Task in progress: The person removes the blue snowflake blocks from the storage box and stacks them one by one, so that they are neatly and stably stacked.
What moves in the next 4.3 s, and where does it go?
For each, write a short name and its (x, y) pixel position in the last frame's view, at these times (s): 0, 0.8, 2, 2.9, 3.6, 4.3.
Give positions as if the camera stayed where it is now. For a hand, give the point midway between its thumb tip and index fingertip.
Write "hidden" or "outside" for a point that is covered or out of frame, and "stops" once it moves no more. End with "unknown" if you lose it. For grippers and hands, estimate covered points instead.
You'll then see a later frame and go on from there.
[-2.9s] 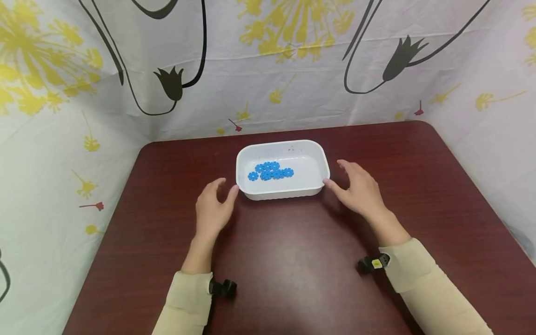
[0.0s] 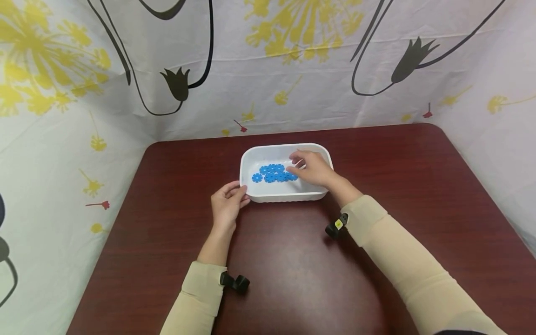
blue snowflake block: (292, 176) (293, 174) (296, 174) (293, 173) (297, 161) (312, 153)
right hand: (293, 164) (296, 174) (299, 177) (297, 175) (301, 164) (316, 155)

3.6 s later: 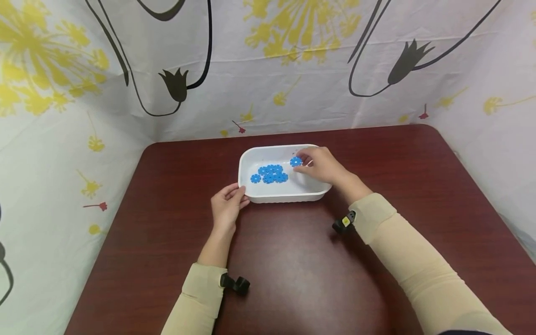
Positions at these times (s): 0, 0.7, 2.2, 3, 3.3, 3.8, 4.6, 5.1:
blue snowflake block: (296, 161) (310, 153) (335, 169) (336, 174) stops
right hand: (300, 164) (315, 156) (341, 171) (338, 159) (329, 151) (311, 150) (288, 160) (279, 170)

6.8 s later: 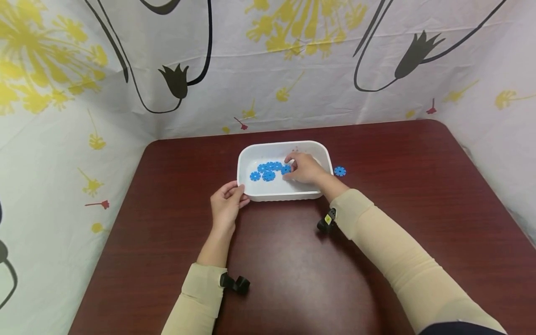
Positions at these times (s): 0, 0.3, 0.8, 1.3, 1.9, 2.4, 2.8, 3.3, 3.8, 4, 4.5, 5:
blue snowflake block: (286, 169) (287, 169) (284, 167) (287, 163) (299, 158) (314, 154) (324, 152) (334, 153) (341, 157) (342, 160) (342, 168) (340, 170)
right hand: (290, 170) (290, 171) (286, 169) (289, 165) (303, 160) (318, 156) (329, 154) (339, 155) (346, 158) (346, 161) (347, 169) (345, 170)

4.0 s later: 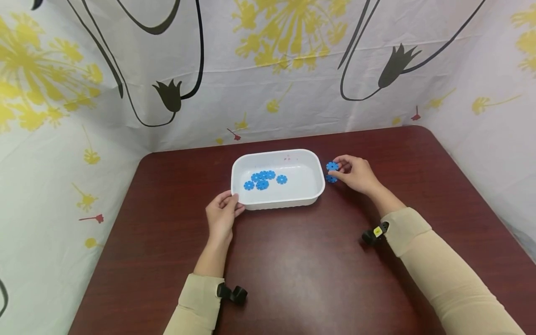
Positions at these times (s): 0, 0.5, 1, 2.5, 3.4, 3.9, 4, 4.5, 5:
right hand: (336, 167) (338, 176) (336, 176) (292, 160) (284, 175) (286, 179) stops

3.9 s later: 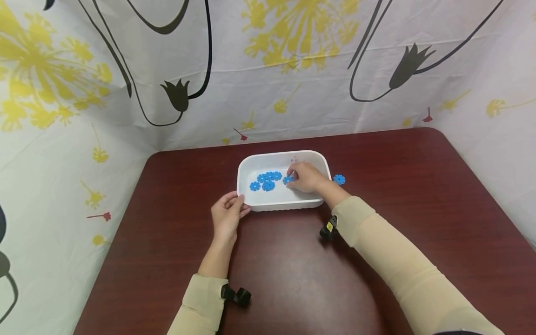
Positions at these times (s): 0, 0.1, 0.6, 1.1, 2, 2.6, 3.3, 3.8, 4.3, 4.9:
blue snowflake block: (288, 181) (288, 181) (289, 180) (286, 179) (292, 167) (309, 159) (325, 158) (335, 161) (340, 169) (340, 177)
right hand: (293, 181) (293, 182) (292, 181) (291, 181) (296, 170) (313, 161) (329, 160) (339, 163) (345, 170) (346, 179)

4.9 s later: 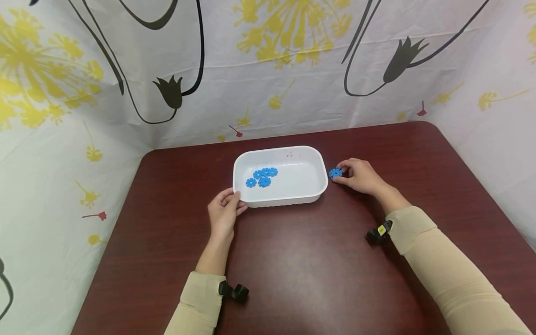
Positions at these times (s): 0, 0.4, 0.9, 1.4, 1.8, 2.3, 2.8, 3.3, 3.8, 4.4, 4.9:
blue snowflake block: (265, 181) (265, 181) (265, 181) (265, 181) (265, 181) (265, 181) (265, 181) (265, 182) (269, 182) (273, 183) (276, 175)
right hand: (341, 174) (339, 170) (322, 151) (300, 154) (282, 163) (272, 171) (269, 178) (272, 186) (273, 184) (277, 186) (280, 178)

